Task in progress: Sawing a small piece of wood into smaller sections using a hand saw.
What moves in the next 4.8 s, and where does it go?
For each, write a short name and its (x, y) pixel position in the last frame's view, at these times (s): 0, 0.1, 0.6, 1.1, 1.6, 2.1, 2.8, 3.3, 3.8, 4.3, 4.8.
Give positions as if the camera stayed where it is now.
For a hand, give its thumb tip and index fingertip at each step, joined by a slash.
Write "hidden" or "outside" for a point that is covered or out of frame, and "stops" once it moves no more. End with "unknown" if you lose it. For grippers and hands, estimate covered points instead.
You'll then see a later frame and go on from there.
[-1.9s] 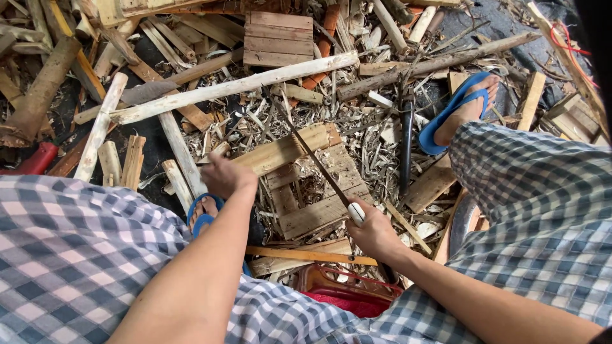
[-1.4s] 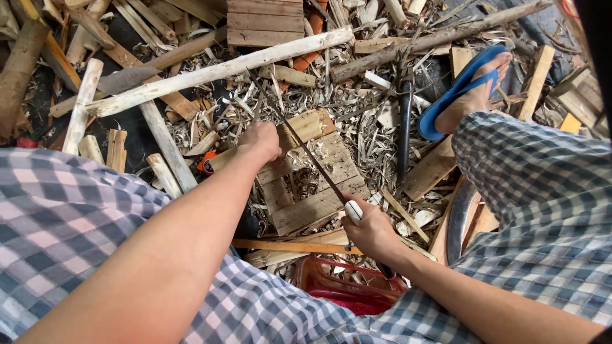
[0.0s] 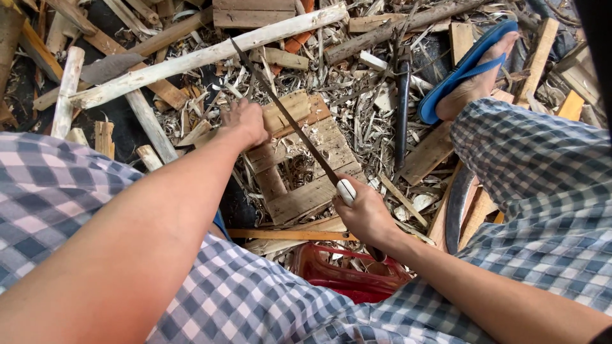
hand saw with white-tipped handle: (320, 161) (320, 160) (324, 171) (325, 175) (308, 153) (307, 163) (319, 175) (320, 169) (312, 161) (313, 159) (315, 156)
left hand: (262, 139)/(256, 118) (263, 139)/(256, 118) (261, 138)/(254, 124) (264, 139)/(254, 123) (265, 140)/(258, 126) (263, 143)/(257, 128) (264, 144)/(254, 127) (263, 143)/(256, 126) (263, 142)/(257, 124) (268, 141)/(257, 114) (268, 145)/(256, 104)
right hand: (341, 200)/(336, 177) (339, 199)/(334, 177) (344, 210)/(338, 187) (343, 212)/(337, 188) (323, 196)/(320, 174) (325, 197)/(319, 181) (336, 209)/(331, 187) (339, 206)/(335, 184) (332, 200)/(328, 176) (328, 200)/(327, 175) (327, 198)/(326, 173)

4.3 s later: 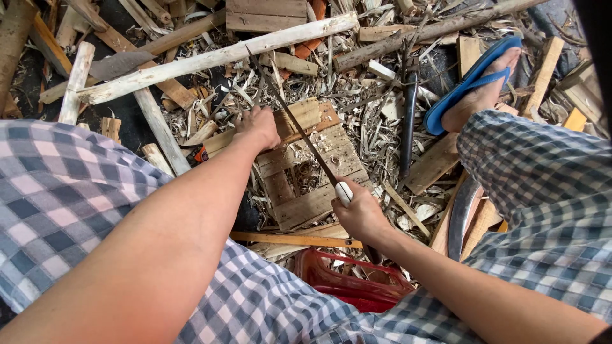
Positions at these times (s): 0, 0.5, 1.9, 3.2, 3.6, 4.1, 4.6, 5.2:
hand saw with white-tipped handle: (321, 162) (323, 160) (328, 154) stops
short pale wood slat with nail holes: hidden hidden hidden (174, 133) (234, 109) (272, 118) stops
left hand: (275, 143)/(266, 116) (275, 146)/(266, 105) (213, 137)/(216, 143) (137, 120)/(128, 120) (192, 111)/(195, 119) (214, 128)/(212, 138) (218, 133)/(218, 141) (219, 136)/(217, 135)

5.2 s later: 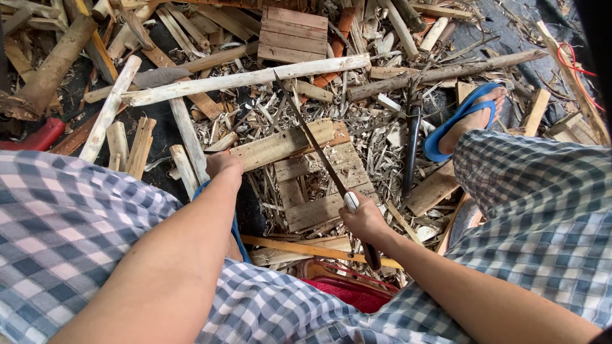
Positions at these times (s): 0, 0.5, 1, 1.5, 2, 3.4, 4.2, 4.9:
left hand: (232, 157)/(230, 157) (233, 159)/(231, 165) (233, 156)/(233, 161) (229, 156)/(231, 163) (227, 160)/(227, 165) (232, 157)/(227, 164) (287, 157)/(274, 131) (282, 170)/(276, 148)
right hand: (336, 214)/(338, 196) (341, 213)/(340, 193) (341, 211)/(338, 199) (340, 214)/(338, 194) (340, 216)/(337, 195) (344, 216)/(342, 195) (342, 220)/(341, 201) (350, 217)/(344, 196)

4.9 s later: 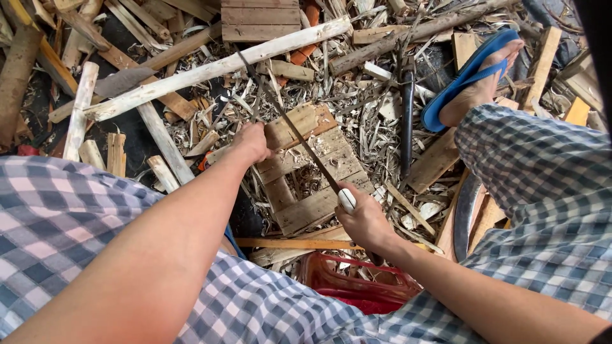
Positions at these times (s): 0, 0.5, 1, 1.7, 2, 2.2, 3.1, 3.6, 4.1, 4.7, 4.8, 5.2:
hand saw with white-tipped handle: (323, 170) (325, 177) (324, 175) (303, 153) (320, 177) (306, 160) (307, 156) (308, 160) stops
right hand: (342, 210)/(335, 187) (342, 220)/(332, 197) (339, 214)/(333, 193) (313, 187)/(308, 164) (336, 213)/(329, 185) (318, 198)/(314, 172) (319, 194)/(315, 168) (319, 200)/(314, 179) (322, 204)/(316, 183) stops

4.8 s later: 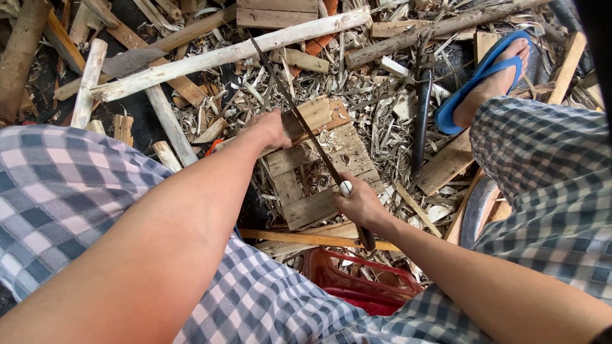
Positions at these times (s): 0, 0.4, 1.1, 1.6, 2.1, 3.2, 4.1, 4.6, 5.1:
short pale wood slat with nail holes: (289, 122) (291, 120) (287, 118) (286, 118) (286, 119) (288, 116) (274, 130) (275, 127) (274, 125)
left hand: (291, 147)/(275, 118) (292, 147)/(277, 119) (289, 144)/(274, 120) (288, 145)/(271, 121) (284, 143)/(272, 119) (283, 141)/(272, 122) (218, 142)/(214, 150) (220, 145)/(219, 152) (229, 145)/(222, 154)
right hand: (334, 199)/(329, 180) (332, 197)/(327, 180) (337, 186)/(337, 167) (342, 190)/(336, 157) (343, 194)/(335, 168) (335, 191)/(327, 162) (332, 199)/(322, 169) stops

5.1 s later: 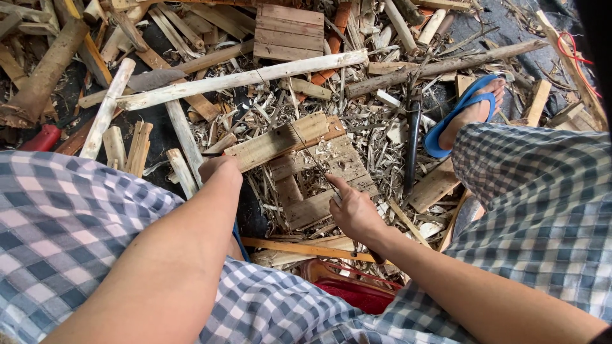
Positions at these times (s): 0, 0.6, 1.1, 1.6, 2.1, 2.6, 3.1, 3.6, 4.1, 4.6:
hand saw with white-tipped handle: (319, 169) (320, 170) (317, 165) (326, 164) (329, 174) (320, 160) (316, 156) (316, 160) stops
short pale wood slat with nail holes: (275, 141) (276, 144) (289, 131) (288, 134) stops
left hand: (232, 160)/(225, 168) (230, 159)/(226, 165) (287, 145)/(273, 126) (276, 137)/(280, 133) (283, 158)/(275, 139) (284, 160)/(276, 139) stops
right hand: (333, 203)/(325, 175) (331, 204)/(325, 175) (332, 204)/(324, 177) (337, 201)/(333, 180) (343, 210)/(339, 186) (330, 195)/(325, 175) (331, 192)/(329, 169) (329, 199)/(322, 178) (329, 199)/(324, 177) (330, 203)/(327, 182)

